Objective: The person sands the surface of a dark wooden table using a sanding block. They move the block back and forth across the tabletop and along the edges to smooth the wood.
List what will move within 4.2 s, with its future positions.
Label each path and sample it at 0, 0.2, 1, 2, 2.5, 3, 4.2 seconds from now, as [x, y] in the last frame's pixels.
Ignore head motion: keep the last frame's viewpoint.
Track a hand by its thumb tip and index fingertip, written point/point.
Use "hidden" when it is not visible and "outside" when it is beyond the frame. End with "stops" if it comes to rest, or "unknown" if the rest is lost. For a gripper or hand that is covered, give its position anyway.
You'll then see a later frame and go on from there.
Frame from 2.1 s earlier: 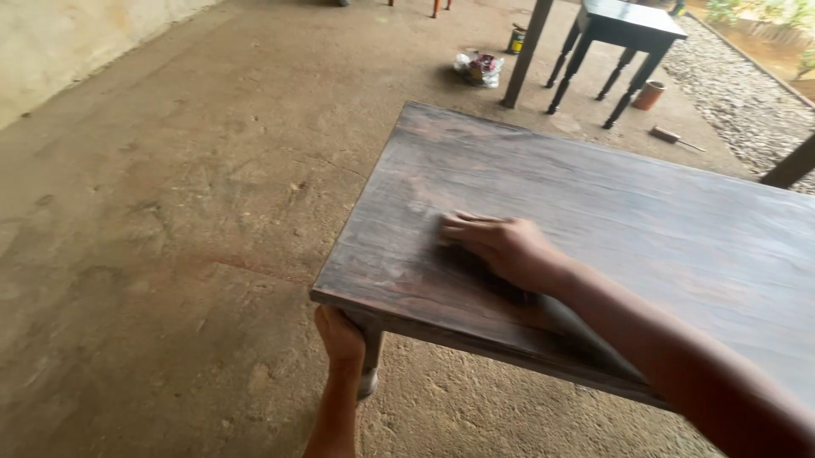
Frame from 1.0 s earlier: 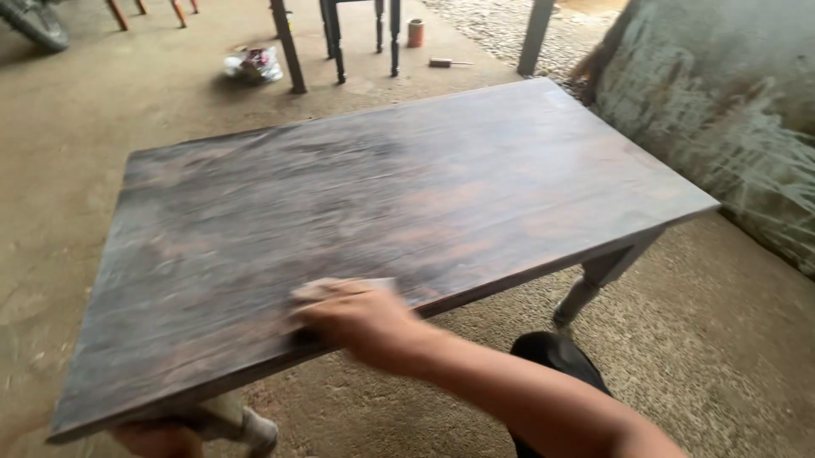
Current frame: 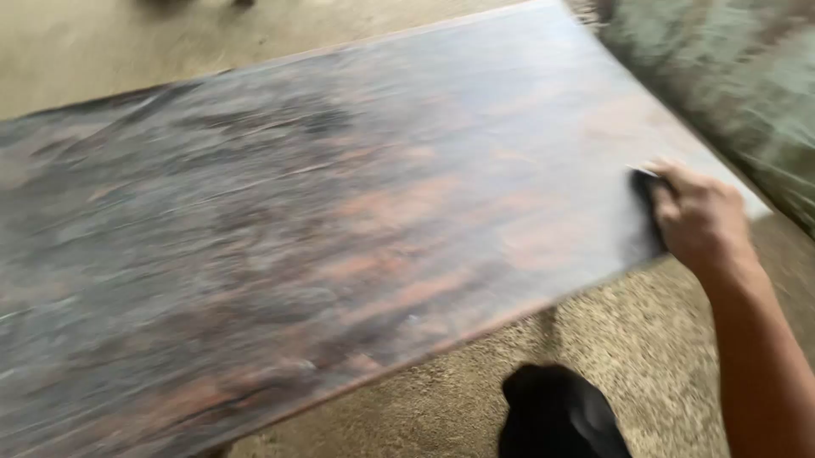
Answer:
sanding block wrapped in sandpaper: [655, 187] [436, 254] [191, 285] [366, 165] [371, 209] [376, 254] [19, 291]
left hand: [6, 406]/[11, 412] outside outside outside unknown
right hand: [638, 186]/[635, 179] [462, 269]/[430, 243] [206, 298]/[161, 292] [379, 163]/[353, 150] [500, 216]/[495, 230] [369, 265]/[332, 261] outside

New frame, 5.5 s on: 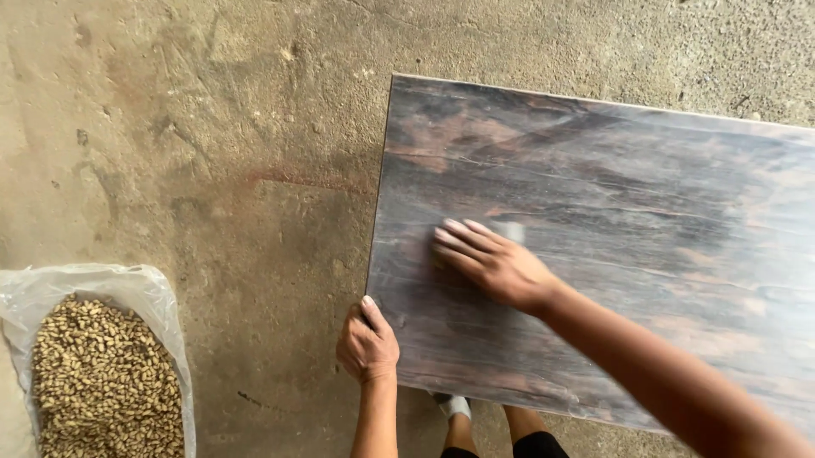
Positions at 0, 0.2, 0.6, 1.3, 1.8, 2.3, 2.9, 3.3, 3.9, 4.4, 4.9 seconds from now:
sanding block wrapped in sandpaper: [481, 239] [478, 257] [449, 257] [422, 253] [423, 250] [547, 264] [618, 145] [640, 141] [596, 119] [493, 129] [627, 291]
left hand: [367, 296]/[370, 311] [365, 295]/[368, 310] [366, 295]/[367, 311] [364, 297]/[368, 313] [365, 295]/[369, 310] [353, 234]/[380, 268] [351, 233]/[371, 259] [353, 232]/[373, 263] [355, 233]/[374, 259] [350, 235]/[362, 267] unknown
right hand: [468, 267]/[441, 241] [469, 287]/[443, 261] [432, 281]/[408, 256] [418, 269]/[392, 239] [412, 273]/[388, 241] [547, 284]/[509, 252] [610, 151]/[621, 128] [612, 146]/[611, 118] [563, 122]/[564, 90] [486, 142]/[474, 102] [615, 295]/[629, 266]

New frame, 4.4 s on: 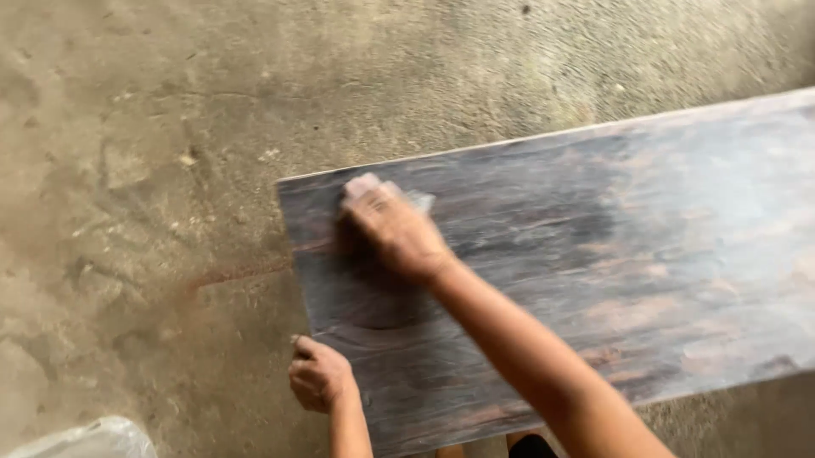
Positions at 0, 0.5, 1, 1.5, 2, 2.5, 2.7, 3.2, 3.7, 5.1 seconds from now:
sanding block wrapped in sandpaper: [385, 206] [550, 307] [726, 359] [777, 354] [812, 364] [814, 366] outside outside outside outside
right hand: [384, 218]/[359, 190] [541, 314]/[543, 286] [715, 356]/[718, 349] [763, 359]/[767, 350] [804, 371]/[805, 358] outside outside outside outside outside

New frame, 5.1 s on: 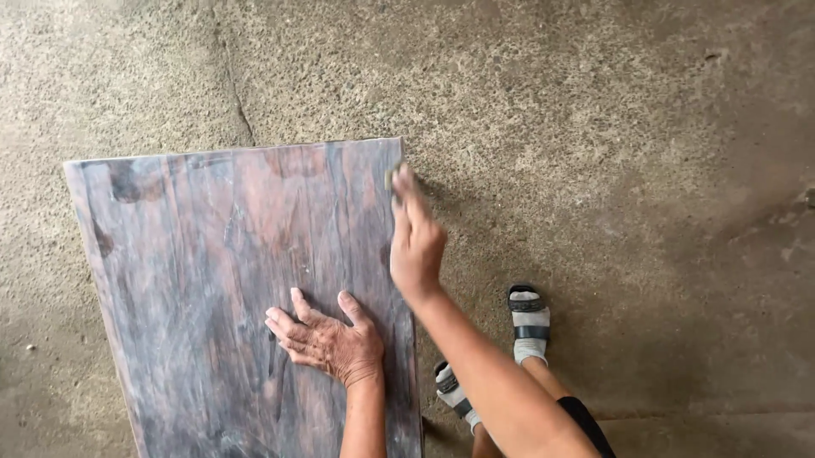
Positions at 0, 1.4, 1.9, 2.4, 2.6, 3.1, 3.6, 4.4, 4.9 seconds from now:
sanding block wrapped in sandpaper: [397, 182] [422, 309] [428, 359] [431, 383] [429, 394] [428, 389] [428, 425] [432, 453] outside
left hand: [342, 292]/[290, 292] [341, 293]/[290, 295] [358, 397]/[313, 386] [361, 457]/[310, 455] stops
right hand: [401, 207]/[395, 183] [426, 310]/[418, 305] [432, 361]/[419, 348] [433, 377]/[420, 369] [431, 386]/[421, 388] [430, 383]/[420, 386] [432, 422]/[424, 434] [434, 446]/[423, 454] outside/[422, 445]

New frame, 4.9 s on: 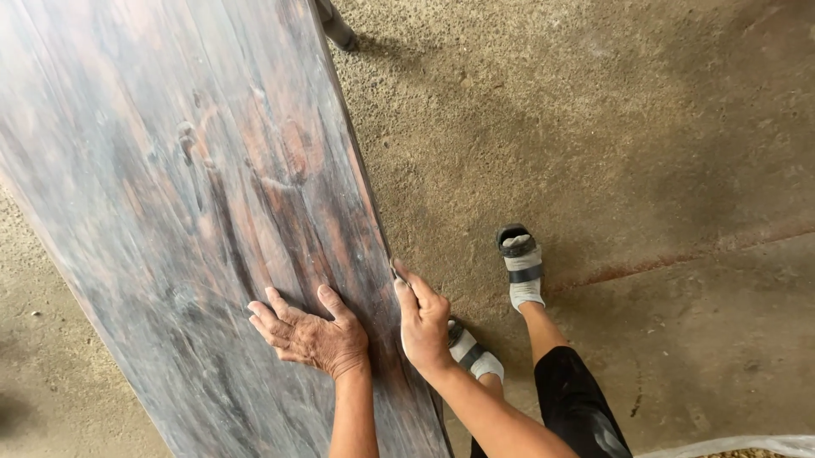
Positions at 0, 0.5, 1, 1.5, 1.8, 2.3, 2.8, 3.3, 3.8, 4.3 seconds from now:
sanding block wrapped in sandpaper: [399, 276] [370, 236] [369, 244] [368, 215] [353, 147] [356, 166] [367, 208] [370, 222] [385, 264] [395, 304]
right hand: [398, 274]/[391, 259] [378, 237]/[369, 214] [381, 243]/[373, 221] [377, 217]/[366, 191] [360, 158]/[351, 130] [365, 180]/[357, 153] [374, 226]/[370, 201] [379, 246]/[377, 218] [390, 290]/[391, 263] [406, 315]/[403, 295]

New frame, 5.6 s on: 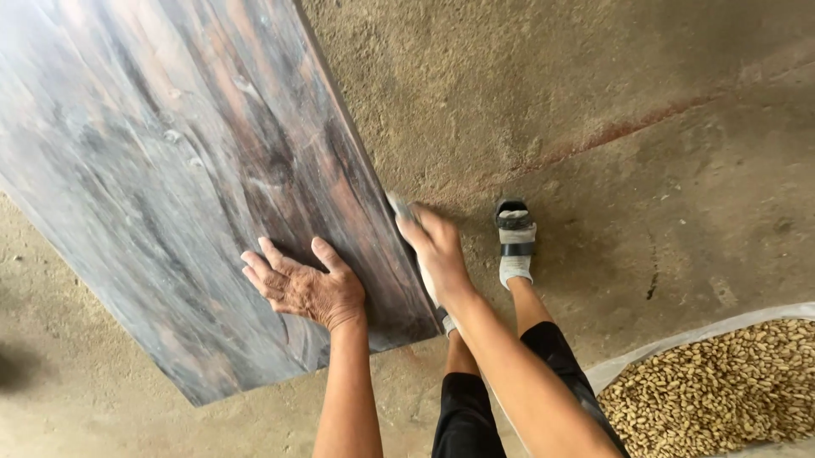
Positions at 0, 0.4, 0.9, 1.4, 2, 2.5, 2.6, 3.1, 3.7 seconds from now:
sanding block wrapped in sandpaper: [405, 219] [419, 237] [435, 286] [450, 343] [497, 303] [426, 298] [428, 301] [435, 324] [424, 266]
right hand: [405, 230]/[397, 216] [424, 246]/[416, 249] [437, 289]/[426, 292] [449, 334]/[439, 324] [484, 311]/[485, 292] [436, 315]/[432, 294] [432, 316]/[427, 295] [435, 327]/[432, 303] [425, 270]/[417, 250]

